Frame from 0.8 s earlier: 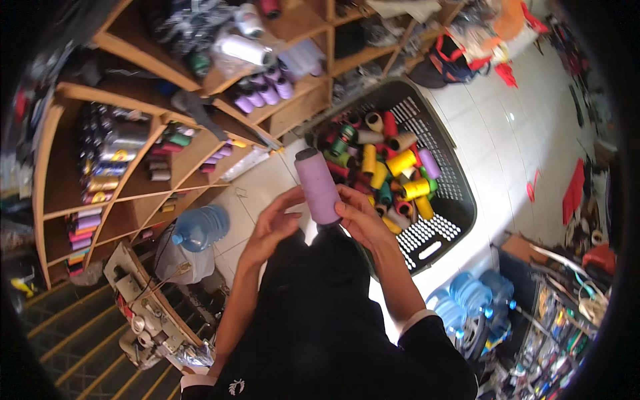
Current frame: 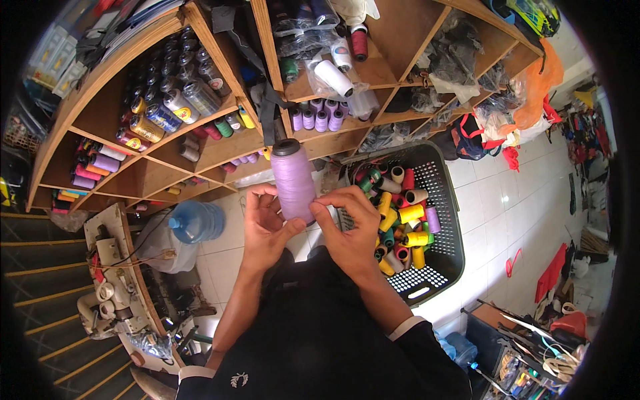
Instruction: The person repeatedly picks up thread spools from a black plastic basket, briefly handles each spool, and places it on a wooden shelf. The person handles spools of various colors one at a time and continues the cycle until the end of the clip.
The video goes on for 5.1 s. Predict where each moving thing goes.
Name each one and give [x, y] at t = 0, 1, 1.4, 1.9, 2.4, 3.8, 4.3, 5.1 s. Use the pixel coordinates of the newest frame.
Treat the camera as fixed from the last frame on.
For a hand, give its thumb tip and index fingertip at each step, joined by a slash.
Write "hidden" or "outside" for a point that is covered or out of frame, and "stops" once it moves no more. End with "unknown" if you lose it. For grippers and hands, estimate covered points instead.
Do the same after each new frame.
lavender thread spool: [294, 182] [292, 185] [282, 189] [222, 188] [199, 187] [164, 194] [201, 192] [202, 145]
left hand: [304, 224]/[277, 190] [300, 220]/[277, 190] [290, 226]/[265, 195] [241, 208]/[210, 201] [210, 211]/[191, 195] [194, 207]/[159, 212] [213, 210]/[192, 188] [210, 152]/[199, 147]
right hand: [318, 209]/[322, 199] [323, 207]/[332, 182] [315, 193]/[318, 193] [258, 204]/[263, 201] [238, 185]/[242, 185] [179, 205]/[176, 198] [207, 203]/[207, 181] [206, 153]/[209, 139]

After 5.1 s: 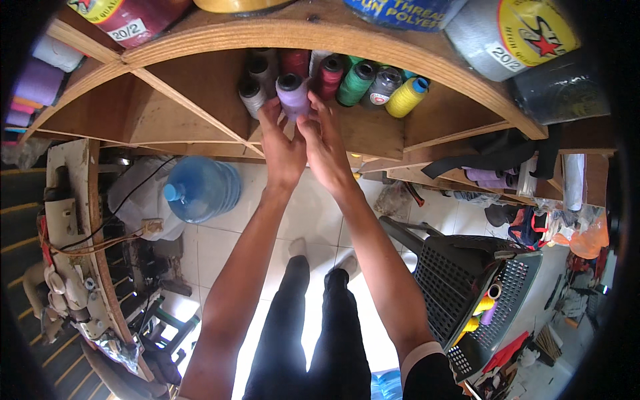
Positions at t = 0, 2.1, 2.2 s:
left hand: [304, 119]/[282, 97] [277, 143]/[269, 127] [278, 142]/[270, 126]
right hand: [300, 120]/[313, 93] [263, 73]/[258, 54] [266, 72]/[260, 54]

